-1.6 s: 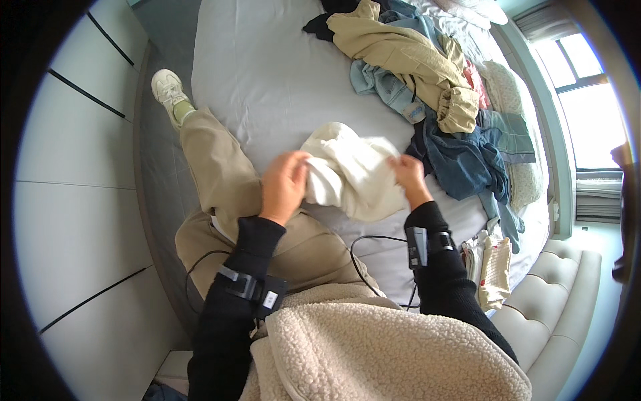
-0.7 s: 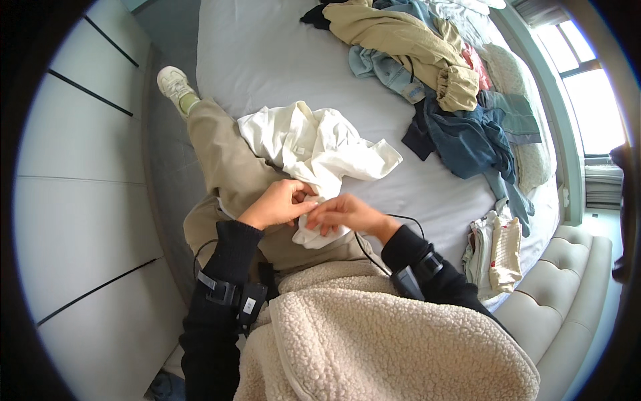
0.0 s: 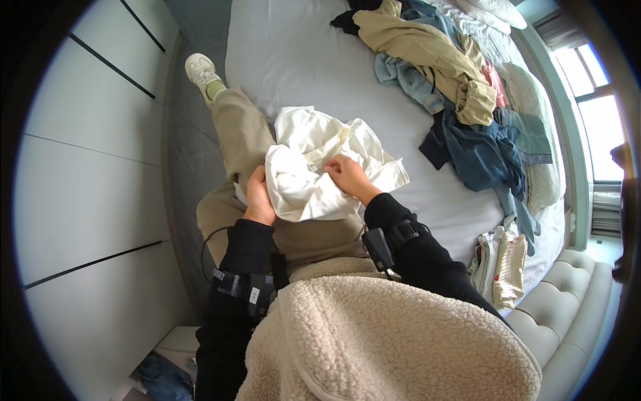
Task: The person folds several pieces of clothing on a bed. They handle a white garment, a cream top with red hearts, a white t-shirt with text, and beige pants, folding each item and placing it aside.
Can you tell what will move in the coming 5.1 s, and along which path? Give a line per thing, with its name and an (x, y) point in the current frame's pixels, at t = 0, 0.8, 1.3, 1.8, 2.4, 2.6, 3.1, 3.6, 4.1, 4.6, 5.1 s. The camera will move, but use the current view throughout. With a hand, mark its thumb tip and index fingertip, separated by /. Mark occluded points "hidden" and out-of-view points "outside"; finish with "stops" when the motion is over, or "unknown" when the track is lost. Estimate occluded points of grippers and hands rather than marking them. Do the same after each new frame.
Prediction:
white t-shirt with black text: (325, 163) (336, 143) (429, 49) (413, 126) (350, 156) (350, 156) (352, 154) (348, 172) (353, 162) (361, 151) (361, 160)
left hand: (269, 165)/(284, 160) (283, 142)/(277, 126) outside unknown
right hand: (327, 170)/(331, 168) (440, 77)/(429, 84) (598, 103)/(593, 88) unknown

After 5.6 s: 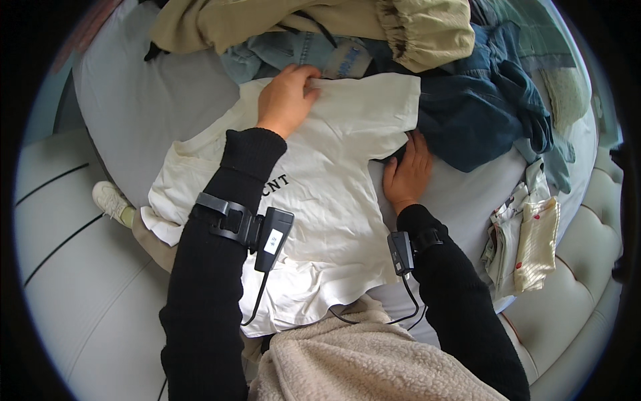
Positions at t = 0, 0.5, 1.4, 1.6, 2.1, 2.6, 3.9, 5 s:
white t-shirt with black text: (301, 200) (314, 194) (292, 205) (278, 205) (291, 205) (289, 200) (275, 207) (281, 210)
left hand: (318, 89)/(317, 81) (343, 79)/(343, 68) (393, 155)/(385, 146) (303, 165)/(303, 164) (329, 91)/(321, 79) (302, 80)/(290, 64) (283, 149)/(233, 134) (294, 98)/(284, 87)

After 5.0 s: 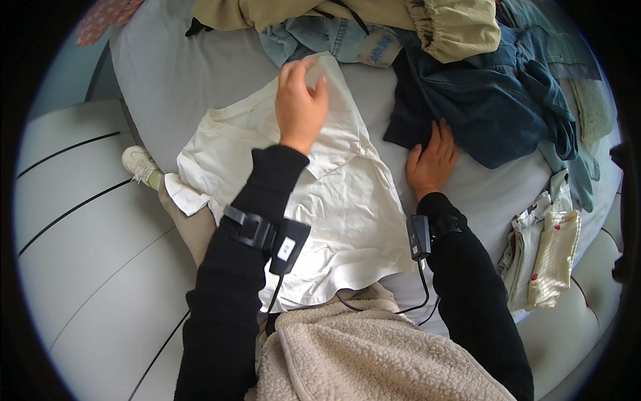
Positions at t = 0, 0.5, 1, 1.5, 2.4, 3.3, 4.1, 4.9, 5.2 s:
white t-shirt with black text: (306, 182) (311, 183) (297, 192) (307, 189) (280, 205) (297, 195) (278, 222) (282, 233) (277, 254)
left hand: (328, 78)/(319, 68) (328, 80)/(315, 56) (324, 170)/(322, 147) (197, 176)/(182, 189) (229, 192)/(220, 180) (213, 143)/(201, 129) (250, 268)/(247, 253) (264, 285)/(256, 283) (259, 312)/(265, 305)

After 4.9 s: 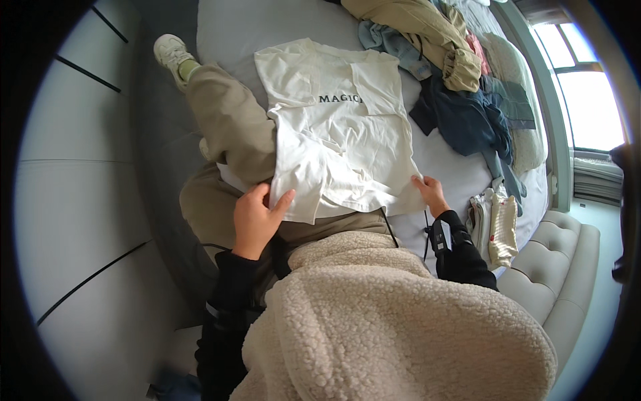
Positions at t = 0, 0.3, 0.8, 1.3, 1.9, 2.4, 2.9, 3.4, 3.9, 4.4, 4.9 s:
white t-shirt with black text: (343, 135) (347, 141) (346, 147) (346, 91) (337, 98) stops
left hand: (290, 193)/(271, 197) (298, 207)/(296, 209) (287, 199)/(285, 222) (267, 53)/(279, 60) (275, 111)/(263, 101) (265, 123)/(265, 127) (271, 133)/(267, 134) (338, 93)/(338, 80) (324, 112)/(317, 81) (286, 139)/(297, 115) (285, 125)/(289, 116)
right hand: (412, 177)/(411, 182) (433, 171)/(428, 177) (436, 182)/(429, 190) (425, 86)/(417, 88) (410, 125)/(412, 128) (416, 126)/(419, 133) (350, 81)/(352, 66) (344, 93)/(349, 73) (364, 96)/(371, 79) (390, 148)/(397, 131) (404, 122)/(399, 124)

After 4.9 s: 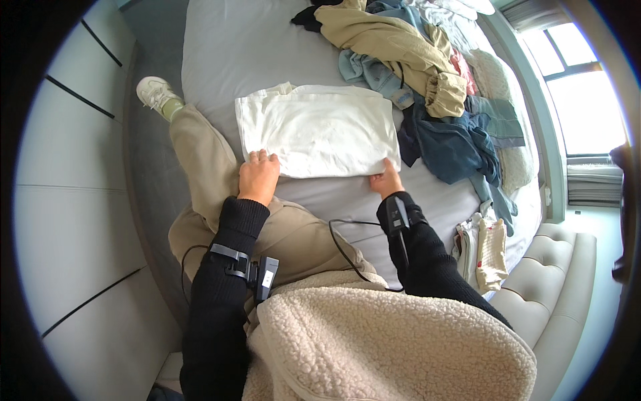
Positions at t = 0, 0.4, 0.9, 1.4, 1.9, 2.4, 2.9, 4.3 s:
white t-shirt with black text: (320, 133) (343, 144) (344, 145) (334, 139) (311, 137) (305, 141) (307, 141) (308, 135)
left hand: (267, 165)/(270, 155) (286, 185)/(287, 186) (285, 190)/(287, 191) (340, 213)/(353, 194) (285, 191)/(282, 189) (272, 180)/(267, 183) (271, 162)/(272, 154) (297, 183)/(301, 161)
right hand: (387, 153)/(383, 155) (416, 167)/(411, 165) (415, 166)/(412, 163) (387, 135)/(392, 127) (313, 175)/(311, 165) (300, 190)/(294, 179) (281, 139)/(290, 139) (348, 157)/(343, 158)

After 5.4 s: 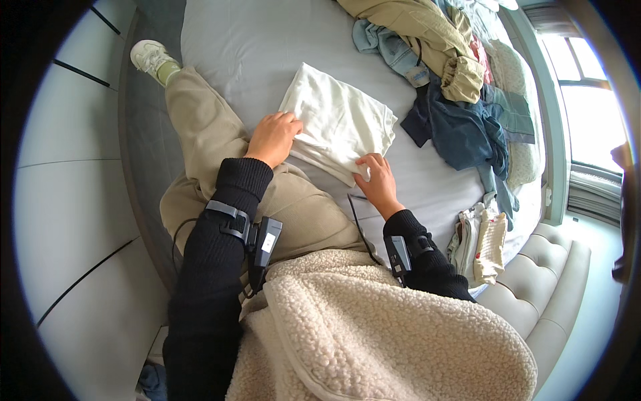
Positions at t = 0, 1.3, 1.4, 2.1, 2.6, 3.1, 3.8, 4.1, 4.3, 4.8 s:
white t-shirt with black text: (335, 122) (334, 121) (334, 121) (334, 128) (334, 128) (334, 128) (340, 132) (344, 140) (393, 176) (347, 128)
left hand: (291, 133)/(298, 131) (274, 142)/(276, 143) (277, 141)/(275, 142) (320, 126)/(318, 95) (307, 142)/(308, 92) (303, 128)/(292, 87) (291, 146)/(278, 133) (304, 141)/(298, 145) (334, 165)/(341, 173) (290, 120)/(293, 124)
right hand: (358, 173)/(362, 165) (344, 179)/(352, 175) (341, 156)/(350, 156) (323, 135)/(337, 108) (318, 114)/(336, 92) (379, 145)/(392, 140) (364, 169)/(361, 166) (394, 169)/(383, 165) (452, 159)/(432, 151) (392, 130)/(387, 130)

